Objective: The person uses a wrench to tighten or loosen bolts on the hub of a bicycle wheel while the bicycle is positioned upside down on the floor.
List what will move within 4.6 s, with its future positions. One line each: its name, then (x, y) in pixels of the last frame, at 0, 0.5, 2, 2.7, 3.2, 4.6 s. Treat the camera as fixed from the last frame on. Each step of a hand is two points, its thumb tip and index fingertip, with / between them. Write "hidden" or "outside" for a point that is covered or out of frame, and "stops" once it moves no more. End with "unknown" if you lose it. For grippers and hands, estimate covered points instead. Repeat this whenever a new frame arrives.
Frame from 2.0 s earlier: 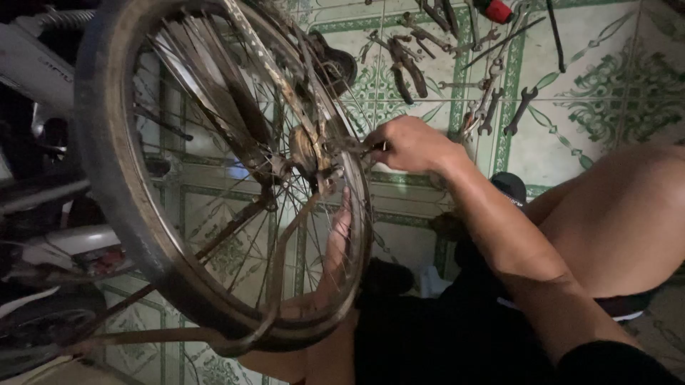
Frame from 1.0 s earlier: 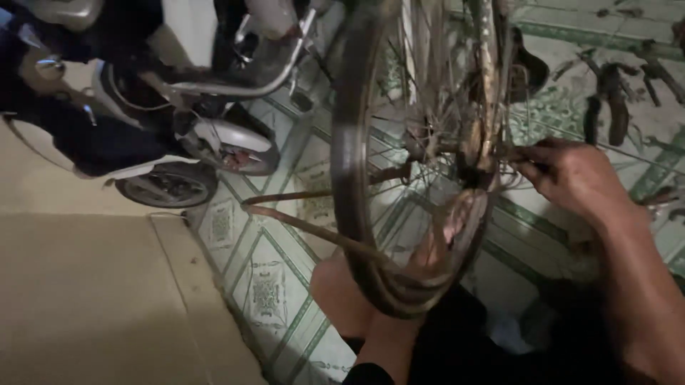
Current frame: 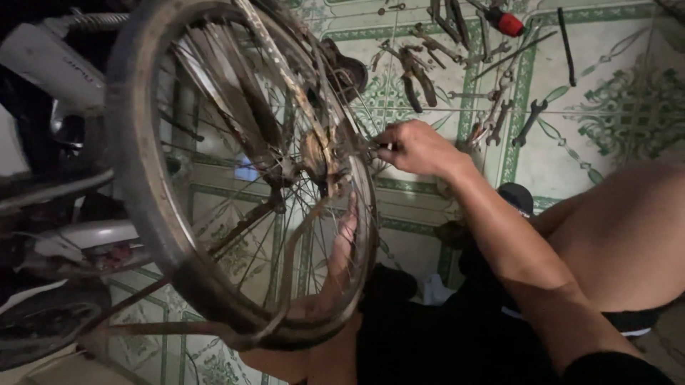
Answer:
small metal wrench: (385, 150) (374, 153) (370, 150) (365, 149) (368, 157) (369, 151)
left hand: (355, 216)/(364, 200) (365, 222)/(363, 206) (354, 215)/(367, 211) (358, 216)/(376, 216) (358, 214)/(360, 193) (363, 216)/(372, 216)
right hand: (380, 156)/(372, 148) (369, 157)/(363, 152) (366, 158)/(358, 146) (369, 155)/(359, 149) (380, 171)/(372, 162) (365, 161)/(357, 149)

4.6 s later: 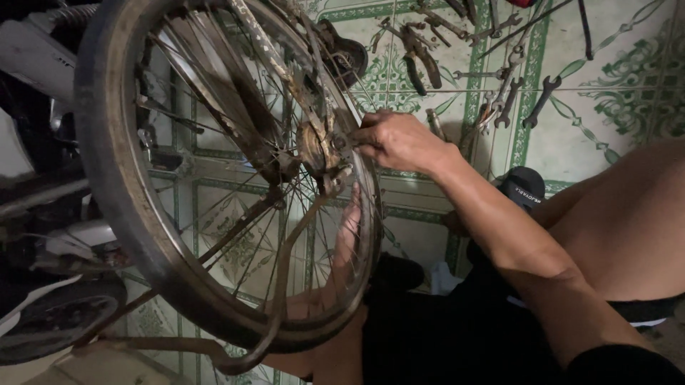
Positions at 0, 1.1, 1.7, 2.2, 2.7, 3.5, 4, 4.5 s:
small metal wrench: (366, 140) (383, 145) (380, 180) (383, 183) (379, 187) (374, 144) (371, 151) (380, 185)
left hand: (363, 207)/(372, 207) (356, 206)/(370, 199) (359, 207)/(368, 196) (363, 213)/(370, 197) (349, 229)/(365, 202) (357, 196)/(361, 208) (357, 203)/(363, 186) (354, 206)/(368, 203)
right hand: (361, 151)/(354, 139) (375, 154)/(366, 145) (367, 166)/(357, 157) (369, 167)/(355, 159) (364, 173)/(355, 169) (370, 151)/(359, 139) (373, 159)/(357, 146) (371, 164)/(366, 164)

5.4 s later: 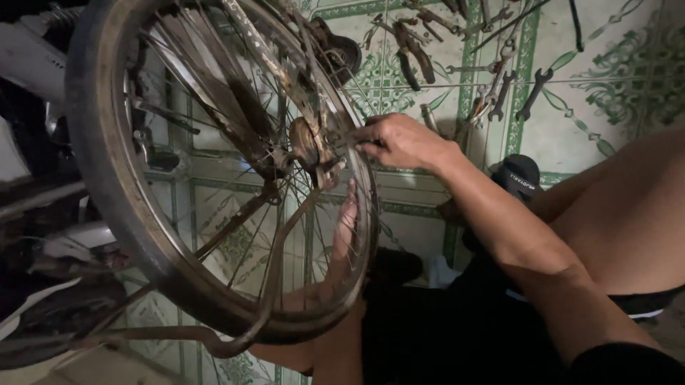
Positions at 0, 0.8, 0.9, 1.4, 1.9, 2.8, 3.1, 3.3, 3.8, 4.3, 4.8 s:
small metal wrench: (368, 141) (377, 182) (378, 179) (371, 144) (367, 142) (390, 162) (368, 139) (371, 140) (358, 156) (380, 152) (363, 139)
left hand: (349, 189)/(366, 194) (353, 187)/(368, 190) (355, 189)/(372, 186) (351, 205)/(366, 195) (349, 191)/(363, 199) (355, 205)/(364, 194) (354, 192)/(368, 193) (352, 191)/(370, 193) (348, 197)/(361, 189) (354, 195)/(369, 194) (346, 198)/(351, 198)
right hand: (362, 149)/(353, 137) (361, 162)/(355, 156) (361, 159)/(355, 154) (367, 151)/(356, 140) (362, 150)/(353, 140) (379, 153)/(367, 149) (366, 147)/(357, 133) (366, 148)/(359, 136) (359, 161)/(357, 155) (374, 159)/(369, 151) (358, 145)/(352, 133)

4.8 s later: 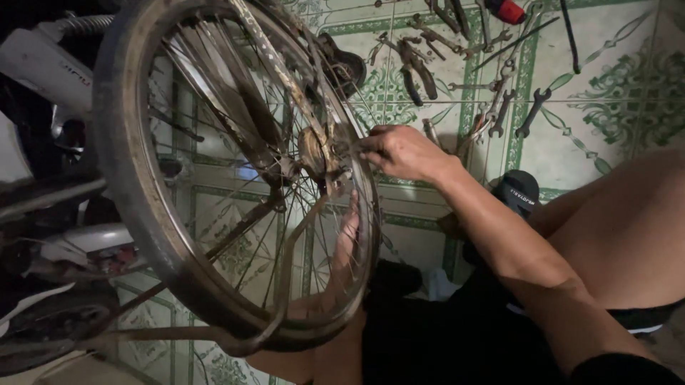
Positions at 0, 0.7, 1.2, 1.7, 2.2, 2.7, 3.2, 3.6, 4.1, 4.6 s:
small metal wrench: (370, 151) (386, 179) (387, 147) (374, 146) (376, 156) (391, 186) (381, 147) (378, 156) (374, 166) hidden
left hand: (351, 208)/(356, 208) (363, 216)/(372, 203) (365, 236)/(362, 208) (357, 204)/(370, 197) (341, 212)/(364, 193) (356, 217)/(361, 199) (347, 207)/(365, 206) (354, 241)/(359, 224) (353, 202)/(374, 208) (339, 214)/(353, 203)
right hand: (365, 156)/(360, 145) (378, 172)/(383, 173) (386, 154)/(378, 151) (369, 154)/(361, 143) (373, 161)/(366, 153) (371, 170)/(362, 162) (378, 153)/(368, 146) (369, 162)/(360, 149) (372, 171)/(371, 166) (403, 139)/(399, 133)

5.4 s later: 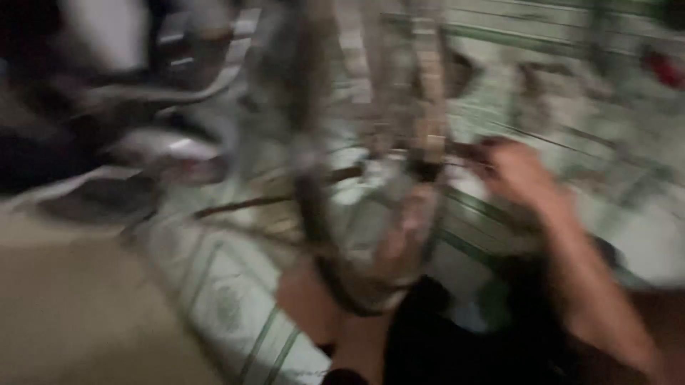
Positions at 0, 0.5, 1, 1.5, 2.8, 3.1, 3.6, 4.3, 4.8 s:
small metal wrench: hidden hidden (498, 211) (493, 166) (504, 168) (493, 162) (487, 162) (498, 209) (503, 166)
left hand: (400, 231)/(415, 221) (404, 231)/(418, 221) (434, 223)/(451, 219) (433, 224)/(450, 224) (433, 230)/(449, 223) (438, 212)/(451, 220) (438, 221)/(449, 214) (447, 239)/(456, 212) (441, 228)/(453, 213)
right hand: (474, 166)/(465, 153) (489, 183)/(488, 175) (491, 188)/(479, 179) (485, 169)/(480, 156) (502, 174)/(491, 167) (491, 168)/(483, 157) (486, 168)/(480, 154) (498, 192)/(493, 185) (498, 170)/(493, 158)

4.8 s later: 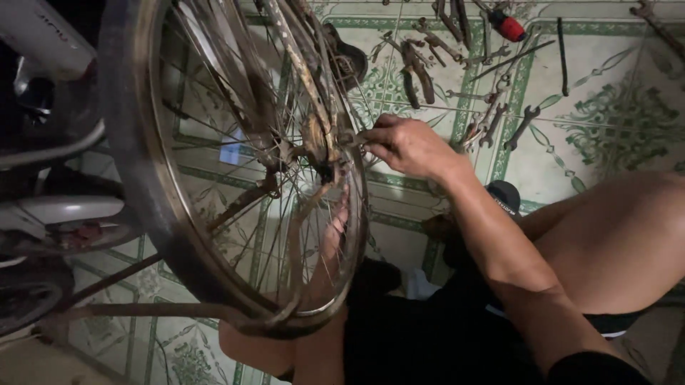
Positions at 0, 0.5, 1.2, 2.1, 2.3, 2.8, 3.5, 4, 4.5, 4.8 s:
small metal wrench: (372, 143) hidden hidden (369, 150) (367, 155) (381, 184) (367, 149) (368, 151) (483, 224) (460, 213)
left hand: (348, 214)/(354, 196) (349, 212)/(357, 195) (337, 211)/(348, 199) (356, 230)/(361, 211) (347, 222)/(356, 207) (334, 218)/(346, 199) (341, 209)/(354, 211) (344, 207)/(355, 205) (404, 230)/(419, 226) (386, 225)/(400, 219)
right hand: (369, 148)/(363, 137) (375, 155)/(365, 144) (384, 156)/(379, 145) (361, 154)/(358, 145) (367, 160)/(362, 157) (363, 164)/(355, 163) (362, 153)/(356, 141) (361, 158)/(357, 147) (479, 203)/(482, 197) (451, 187)/(451, 185)

